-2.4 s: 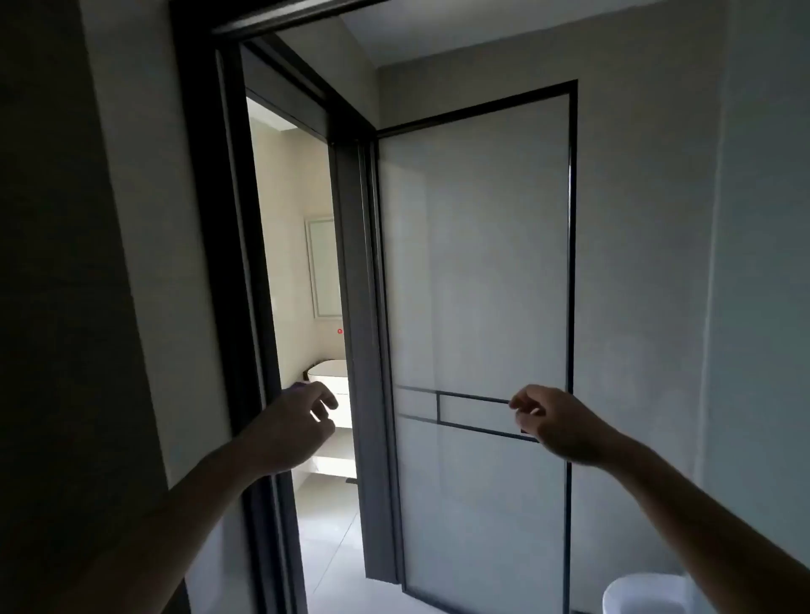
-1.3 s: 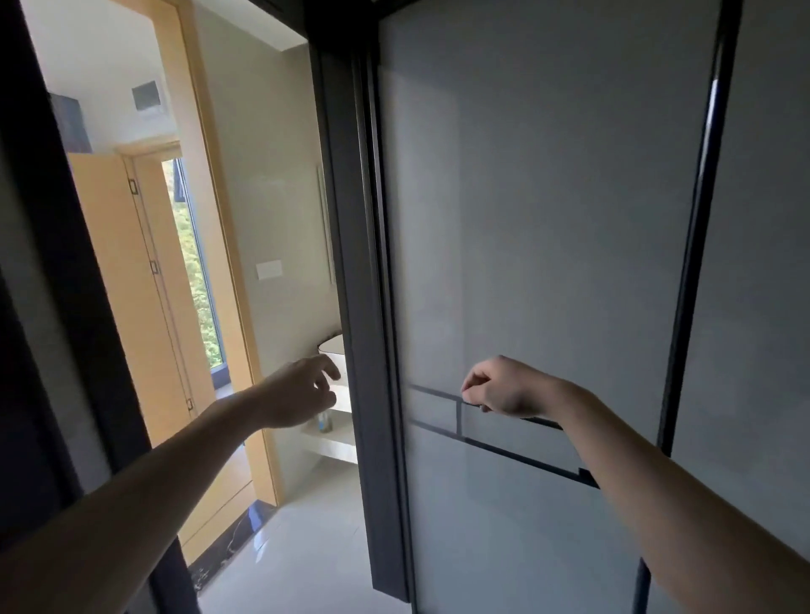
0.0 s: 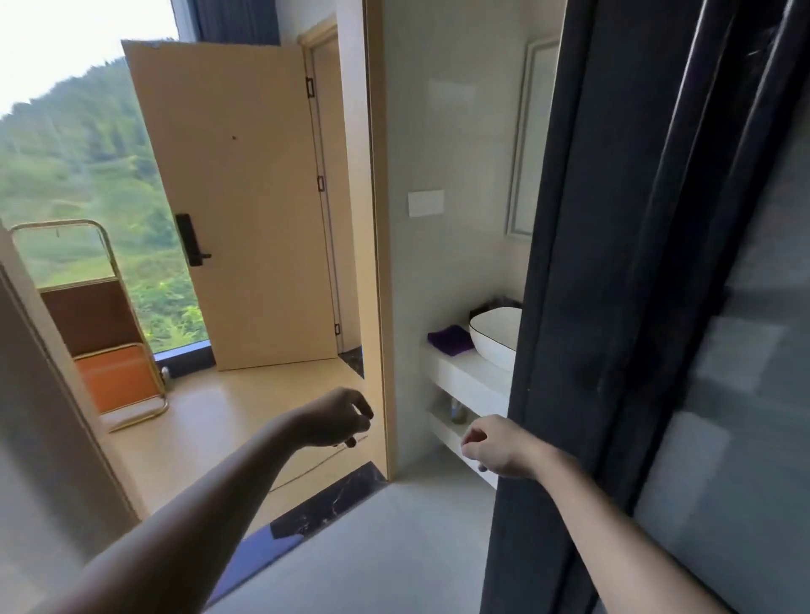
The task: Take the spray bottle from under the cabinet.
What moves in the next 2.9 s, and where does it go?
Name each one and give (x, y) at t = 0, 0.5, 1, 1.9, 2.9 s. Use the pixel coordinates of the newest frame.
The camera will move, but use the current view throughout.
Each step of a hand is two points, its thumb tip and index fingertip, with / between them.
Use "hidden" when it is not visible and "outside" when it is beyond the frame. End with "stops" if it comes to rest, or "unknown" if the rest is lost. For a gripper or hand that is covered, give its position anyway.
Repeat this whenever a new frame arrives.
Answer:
left hand: (364, 422)/(370, 419) (324, 371)/(328, 372) (325, 353)/(325, 345) (417, 389)/(426, 389) (465, 443)/(477, 446)
right hand: (473, 446)/(477, 458) (417, 387)/(416, 397) (407, 364)/(406, 365) (475, 413)/(477, 420) (505, 460)/(518, 466)

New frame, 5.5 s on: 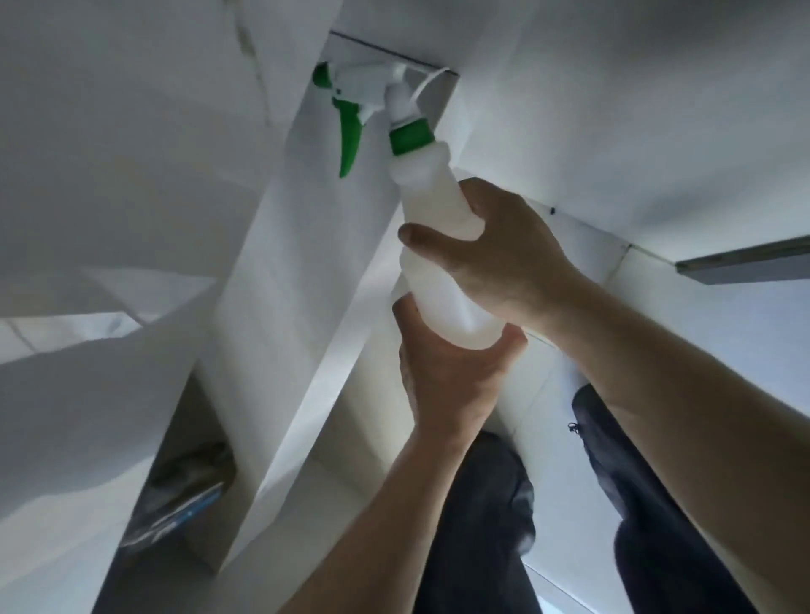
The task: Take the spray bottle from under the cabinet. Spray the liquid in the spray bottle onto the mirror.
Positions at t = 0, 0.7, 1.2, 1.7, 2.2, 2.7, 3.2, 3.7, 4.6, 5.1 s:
white spray bottle with green trigger: (433, 213) (770, 108) hidden hidden hidden hidden hidden hidden hidden hidden
right hand: (402, 223)/(430, 217) outside/(669, 8) unknown

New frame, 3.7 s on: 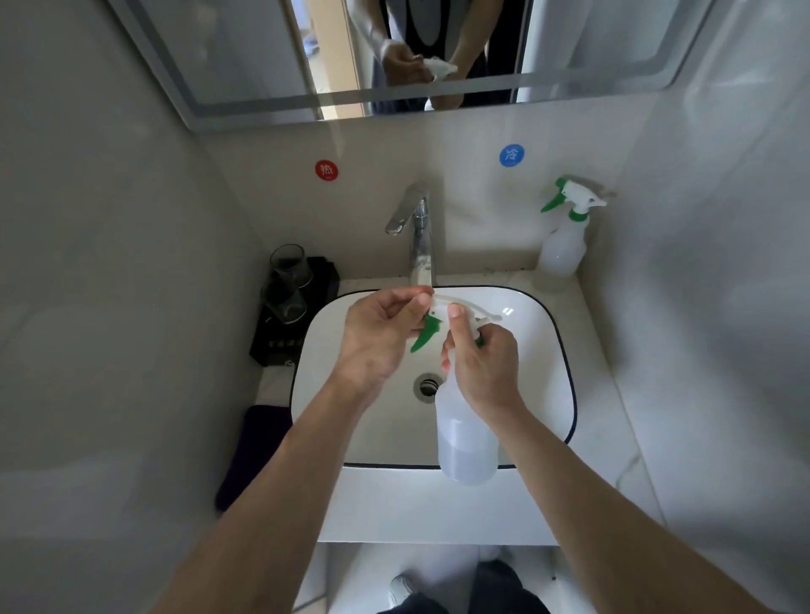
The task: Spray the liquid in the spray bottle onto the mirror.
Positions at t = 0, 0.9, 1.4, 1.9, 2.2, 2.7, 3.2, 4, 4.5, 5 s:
white spray bottle with green trigger: (463, 390) (443, 393) (422, 397) (424, 399) (423, 402) (424, 401) (425, 404) (431, 403) (453, 388) (448, 393)
left hand: (423, 297)/(427, 296) (402, 301)/(419, 300) (388, 290)/(395, 318) (388, 309)/(402, 297) (391, 303)/(403, 315) (375, 291)/(403, 313) (392, 316)/(406, 312) (404, 298)/(410, 315) (476, 440)/(458, 380) (484, 416)/(469, 389)
right hand: (458, 303)/(449, 358) (445, 305)/(433, 353) (429, 308)/(417, 358) (426, 311)/(417, 361) (430, 314)/(419, 364) (427, 316)/(416, 366) (428, 319)/(418, 367) (433, 318)/(430, 358) (453, 311)/(448, 346) (406, 321)/(420, 306)

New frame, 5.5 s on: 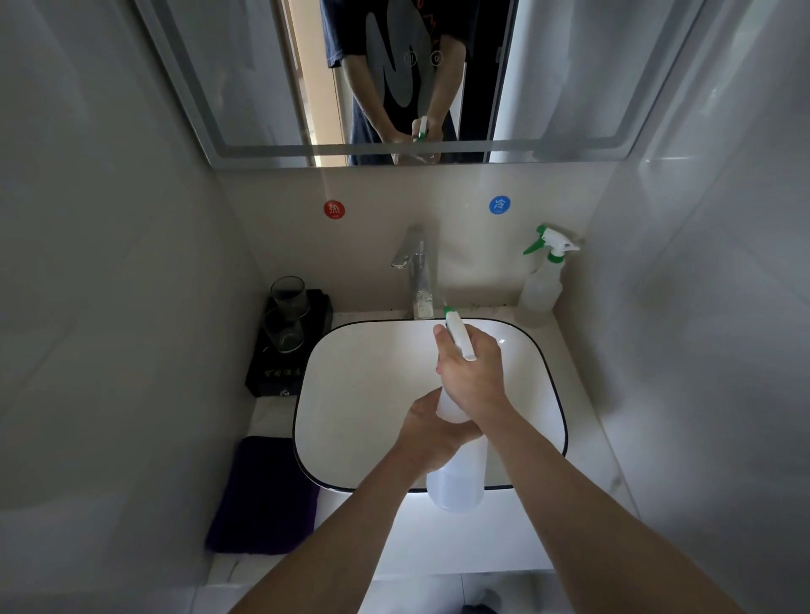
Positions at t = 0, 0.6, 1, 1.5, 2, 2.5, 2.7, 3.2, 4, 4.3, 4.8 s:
white spray bottle with green trigger: (457, 409) (455, 397) (454, 321) (490, 306) (580, 302) (615, 299) (650, 300) (688, 325) (739, 208) (735, 193) (663, 195)
left hand: (493, 424)/(477, 405) (496, 438)/(475, 388) (487, 353)/(465, 300) (529, 342)/(509, 283) (619, 344)/(598, 287) (650, 347)/(632, 283) (690, 352)/(669, 279) (737, 380)/(694, 306) (783, 272)/(749, 181) (773, 258)/(744, 162) (710, 252)/(679, 159)
right hand: (440, 324)/(439, 352) (435, 313)/(430, 327) (420, 212)/(421, 250) (490, 174)/(476, 227) (589, 147)/(547, 203) (654, 147)/(607, 202) (700, 148)/(642, 201) (756, 175)/(697, 231) outside/(774, 93) outside/(757, 40) outside/(670, 76)

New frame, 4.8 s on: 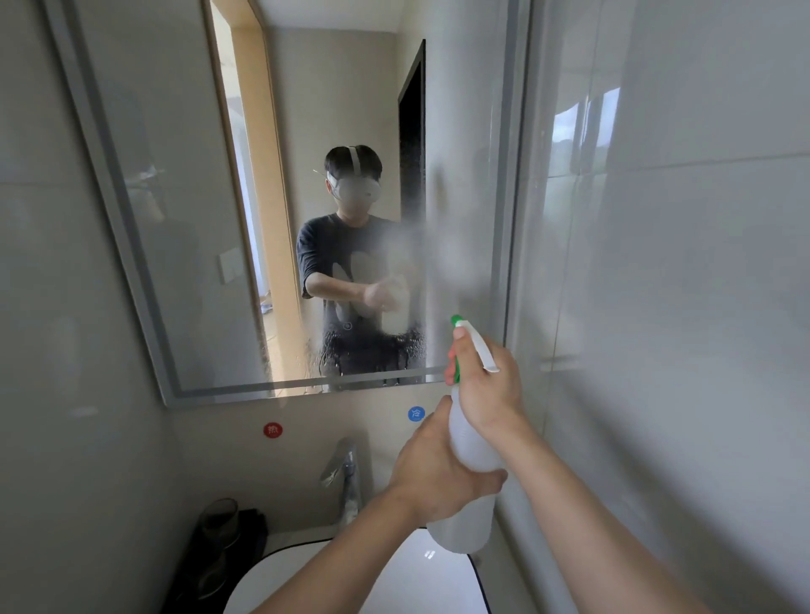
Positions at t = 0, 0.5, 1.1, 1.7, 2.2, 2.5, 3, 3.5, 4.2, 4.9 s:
white spray bottle with green trigger: (467, 437) (427, 439) (381, 448) (350, 443) (311, 442) (301, 457) (269, 494) (262, 525) (277, 545) (264, 414)
left hand: (507, 475)/(479, 408) (466, 473)/(440, 403) (421, 480)/(398, 417) (389, 472)/(361, 409) (352, 459)/(317, 423) (348, 473)/(307, 425) (320, 508)/(279, 444) (312, 537)/(277, 475) (321, 565)/(295, 505) (303, 437)/(275, 384)
right hand: (461, 329)/(454, 366) (410, 338)/(403, 359) (368, 337)/(352, 366) (334, 329)/(327, 374) (258, 353)/(269, 372) (251, 342)/(278, 387) (214, 388)/(225, 419) (223, 411)/(230, 447) (247, 434)/(251, 465) (226, 302)/(231, 337)

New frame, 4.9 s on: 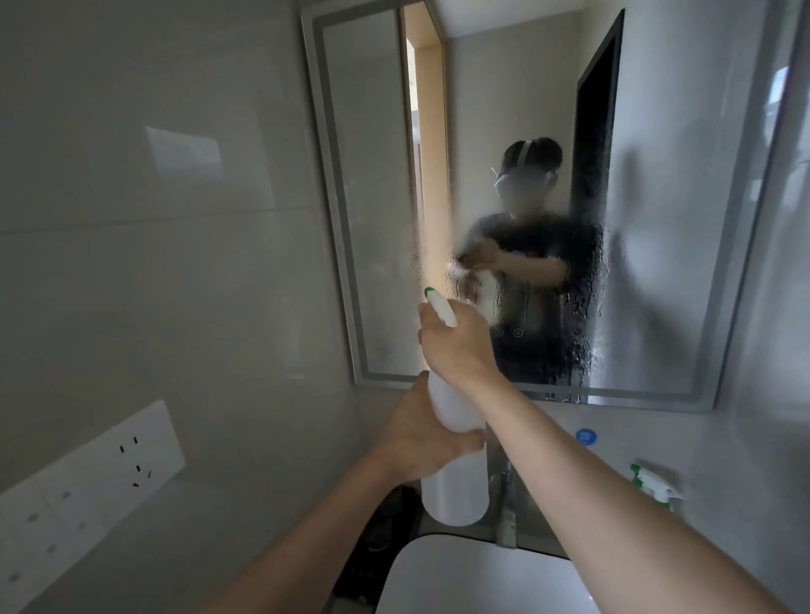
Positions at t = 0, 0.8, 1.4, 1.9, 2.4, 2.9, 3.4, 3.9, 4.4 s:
white spray bottle with green trigger: (453, 410) (421, 337) (442, 297) (508, 323) (551, 319) (607, 305) (645, 309) (715, 295) (783, 274)
left hand: (489, 440)/(461, 384) (454, 360)/(429, 310) (483, 325)/(449, 265) (553, 351)/(510, 288) (598, 348)/(553, 285) (659, 335)/(604, 264) (695, 349)/(653, 261) (771, 345)/(730, 267) outside/(803, 259)
right hand: (427, 306)/(429, 336) (385, 221)/(395, 256) (399, 186)/(408, 210) (486, 199)/(474, 231) (536, 168)/(520, 232) (568, 193)/(571, 195) (620, 200)/(621, 211) (726, 128)/(710, 168) (808, 126)/(795, 143)

